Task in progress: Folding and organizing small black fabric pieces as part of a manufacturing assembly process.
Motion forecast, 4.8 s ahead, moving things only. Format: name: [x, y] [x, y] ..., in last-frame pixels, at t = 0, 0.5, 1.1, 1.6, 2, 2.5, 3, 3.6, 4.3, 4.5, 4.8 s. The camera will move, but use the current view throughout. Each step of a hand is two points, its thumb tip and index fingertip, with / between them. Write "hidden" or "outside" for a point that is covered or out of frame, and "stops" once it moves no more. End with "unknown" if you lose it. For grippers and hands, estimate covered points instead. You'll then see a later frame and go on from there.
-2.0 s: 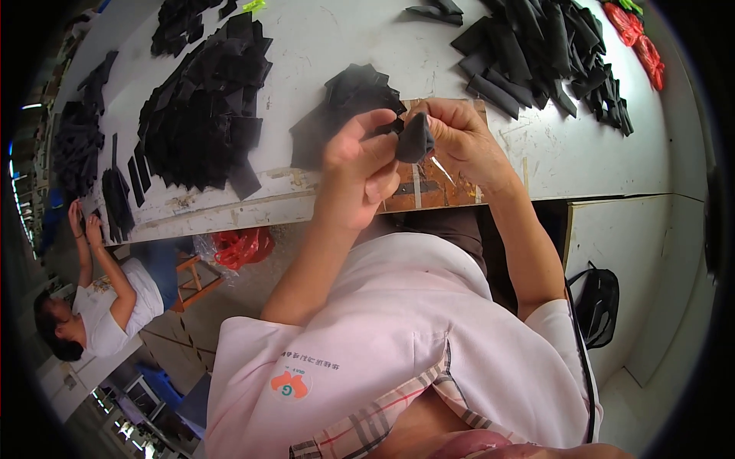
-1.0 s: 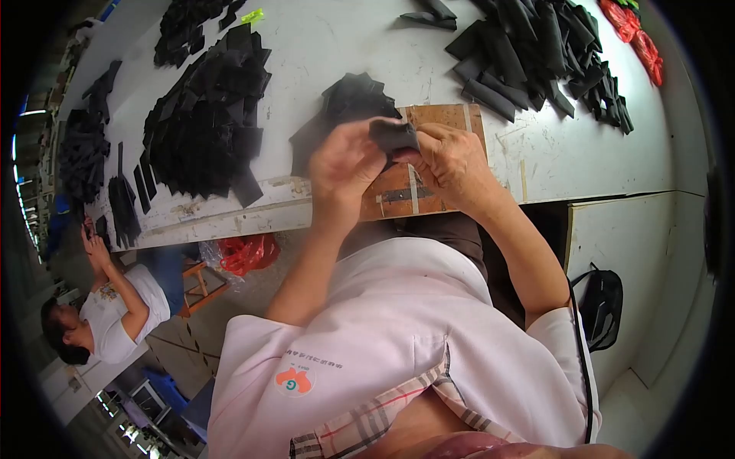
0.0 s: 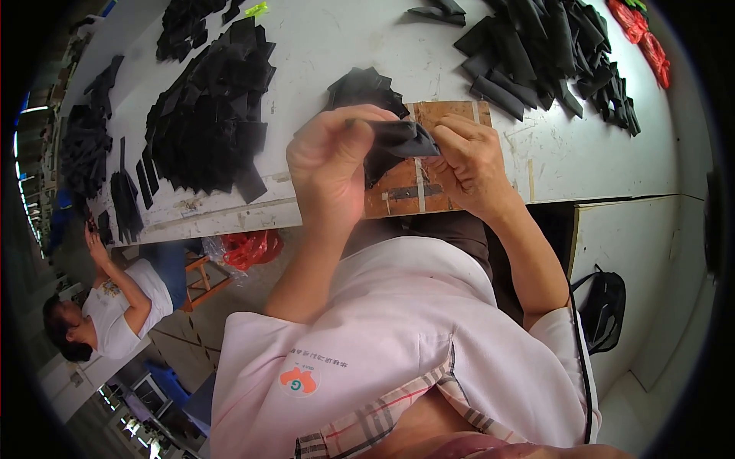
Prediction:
black fabric piece: [400, 139] [501, 41] hidden hidden hidden hidden hidden hidden hidden hidden hidden
black fabric piece: hidden hidden [310, 53] [395, 171] [397, 178] [391, 189] [390, 182] [414, 202] [419, 158] [413, 130] [387, 96]
left hand: [362, 126]/[378, 119] [354, 83]/[342, 80] [297, 55]/[291, 58] [382, 162]/[374, 154] [373, 173]/[382, 177] [378, 184]/[382, 181] [376, 182]/[370, 171] [391, 211]/[402, 189] [366, 123]/[399, 119] [377, 113]/[399, 101] [356, 94]/[364, 82]
right hand: [403, 163]/[431, 158] [513, 58]/[474, 81] [418, 177]/[424, 179] [401, 180]/[410, 181] [416, 189]/[418, 178] [397, 211]/[405, 184] [401, 181]/[402, 174] [427, 180]/[412, 173] [434, 115]/[425, 139] [432, 105]/[426, 131] [417, 92]/[416, 121]

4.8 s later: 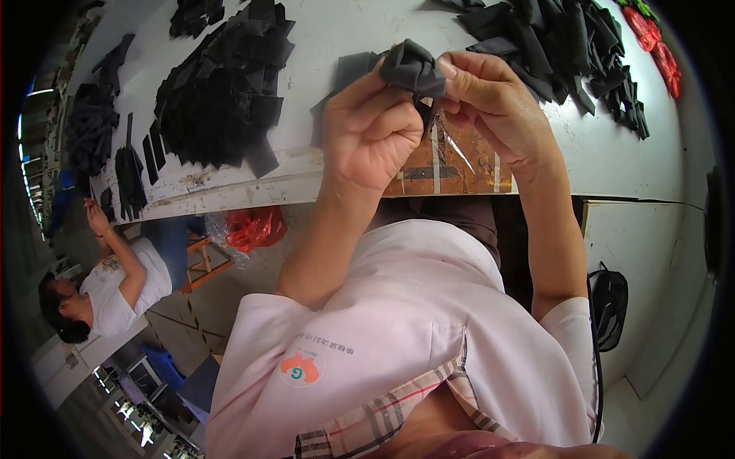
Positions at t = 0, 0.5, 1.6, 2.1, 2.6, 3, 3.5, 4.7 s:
black fabric piece: [412, 70] [440, 120] [451, 101] [415, 105] [431, 57] hidden hidden hidden
black fabric piece: hidden hidden hidden hidden hidden hidden [387, 161] [372, 172]
left hand: [381, 67]/[390, 55] [421, 125]/[417, 103] [466, 110]/[454, 98] [386, 87]/[406, 82] [356, 85]/[352, 79] [325, 109]/[317, 108] [348, 179]/[351, 172] [369, 175]/[363, 169]
right hand: [442, 68]/[439, 97] [442, 99]/[438, 119] [433, 132]/[441, 137] [421, 133]/[438, 132] [458, 88]/[460, 105] [435, 135]/[433, 158] [387, 154]/[391, 165] [374, 186]/[384, 168]

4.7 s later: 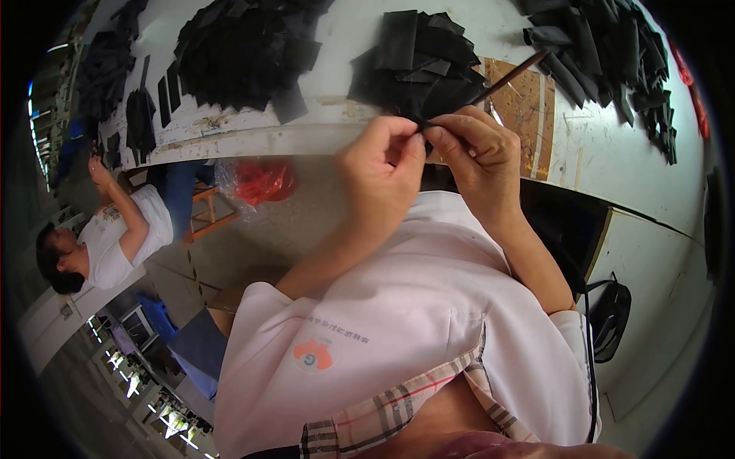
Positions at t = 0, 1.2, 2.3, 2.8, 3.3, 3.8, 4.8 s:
black fabric piece: [423, 130] [468, 117] [490, 55] [512, 76] [506, 72] [515, 79] [509, 78]
left hand: [418, 133]/[414, 126] [448, 146]/[450, 118] [463, 42]/[500, 31] [501, 78]/[508, 57] [533, 98]/[528, 76] [533, 70]/[538, 56] [527, 77]/[527, 37]
right hand: [423, 145]/[435, 129] [480, 127]/[480, 133] [519, 47]/[510, 81] [520, 67]/[508, 70] [496, 105]/[510, 107] [492, 100]/[494, 93] [485, 104]/[488, 97]

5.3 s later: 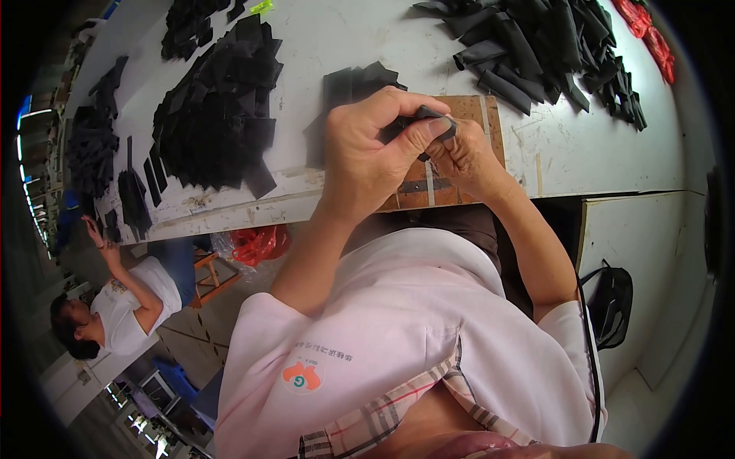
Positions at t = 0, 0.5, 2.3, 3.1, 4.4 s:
black fabric piece: [431, 124] [407, 127] hidden hidden hidden
black fabric piece: [336, 88] [336, 88] [327, 89] [391, 227] [392, 182]
left hand: [443, 126]/[442, 118] [369, 119]/[389, 108] [328, 111]/[324, 106] [370, 195]/[380, 187] [379, 179]/[379, 159]
right hand: [417, 151]/[420, 144] [412, 161]/[440, 148] [399, 195]/[409, 198] [413, 215]/[416, 212] [411, 169]/[409, 172]

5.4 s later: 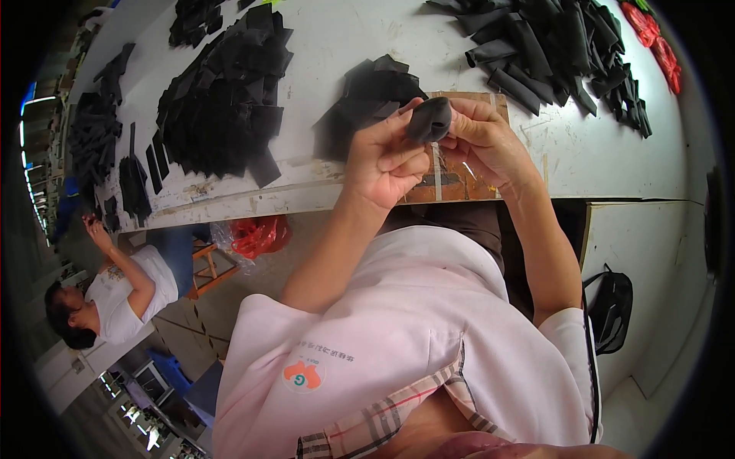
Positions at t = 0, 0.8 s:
right hand: [446, 97]/[440, 122] [444, 123]/[446, 104]

